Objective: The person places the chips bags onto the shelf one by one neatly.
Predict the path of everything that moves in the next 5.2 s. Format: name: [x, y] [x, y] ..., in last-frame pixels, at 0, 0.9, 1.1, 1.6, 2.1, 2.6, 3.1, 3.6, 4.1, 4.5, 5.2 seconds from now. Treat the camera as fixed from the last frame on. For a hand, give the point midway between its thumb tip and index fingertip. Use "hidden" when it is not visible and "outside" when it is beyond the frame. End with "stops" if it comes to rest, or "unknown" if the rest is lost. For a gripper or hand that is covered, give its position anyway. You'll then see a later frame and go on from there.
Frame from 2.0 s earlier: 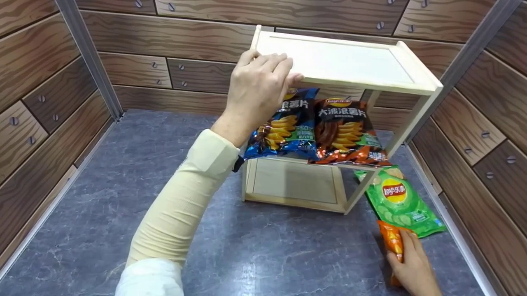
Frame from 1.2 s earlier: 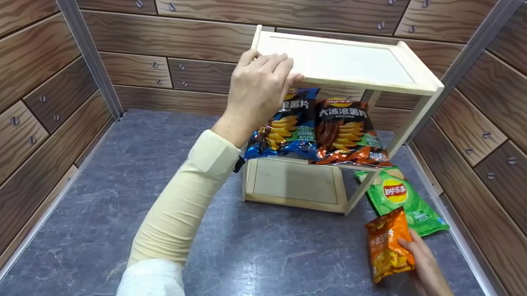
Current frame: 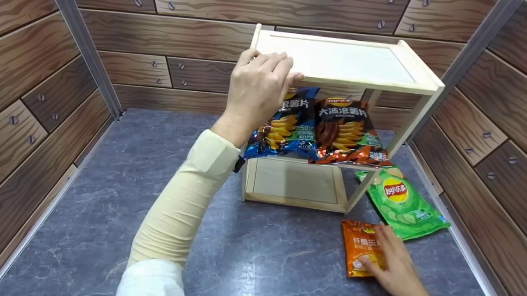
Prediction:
orange corn chips bag: [366, 248] [363, 245] [361, 243] [347, 238] [324, 218] [304, 202] [293, 190] [279, 181] [272, 178] [267, 175] [266, 175]
right hand: [371, 241] [367, 252] [366, 251] [356, 243] [335, 224] [311, 206] [301, 195] [286, 187] [279, 186] [271, 184] [272, 183]

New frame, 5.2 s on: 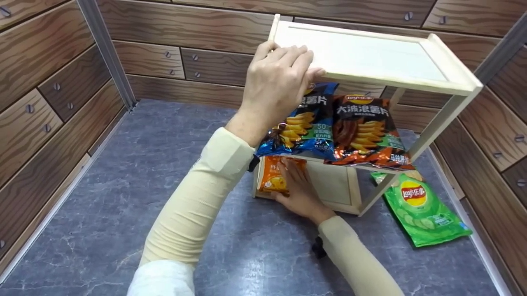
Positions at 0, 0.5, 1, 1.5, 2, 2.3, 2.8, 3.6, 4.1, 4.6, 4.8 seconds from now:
green Lay's chips bag: [420, 207] [420, 207] [420, 207] [420, 207] [420, 207] [420, 207] [419, 206] [412, 207] [405, 208] stops
right hand: [283, 181] [298, 191] [316, 211] [342, 225] [375, 229] [394, 220] [399, 209] [395, 204] [386, 208] [389, 207] [393, 208]

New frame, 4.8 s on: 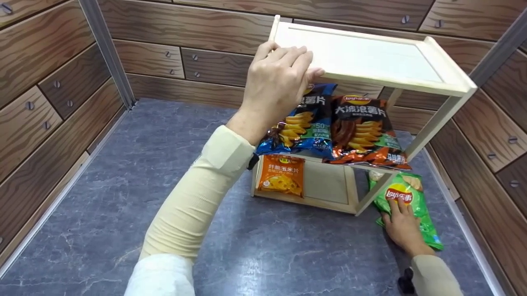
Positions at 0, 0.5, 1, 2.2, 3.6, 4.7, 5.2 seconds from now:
green Lay's chips bag: [401, 207] [404, 205] [406, 203] [417, 212] [383, 223] [347, 181] [347, 174]
right hand: [389, 208] [400, 209] [413, 208] [444, 220] [407, 219] [371, 190] [363, 172]

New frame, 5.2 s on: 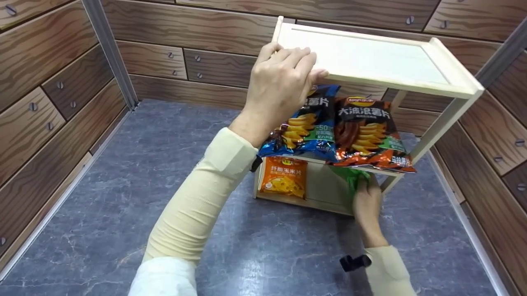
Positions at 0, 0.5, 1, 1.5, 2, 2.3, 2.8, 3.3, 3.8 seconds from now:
green Lay's chips bag: [350, 176] [336, 173] [325, 181] [324, 183] [325, 184] [325, 184] [325, 183] [327, 183] hidden
right hand: [366, 175] [346, 178] [323, 175] [319, 179] [319, 184] [317, 190] stops

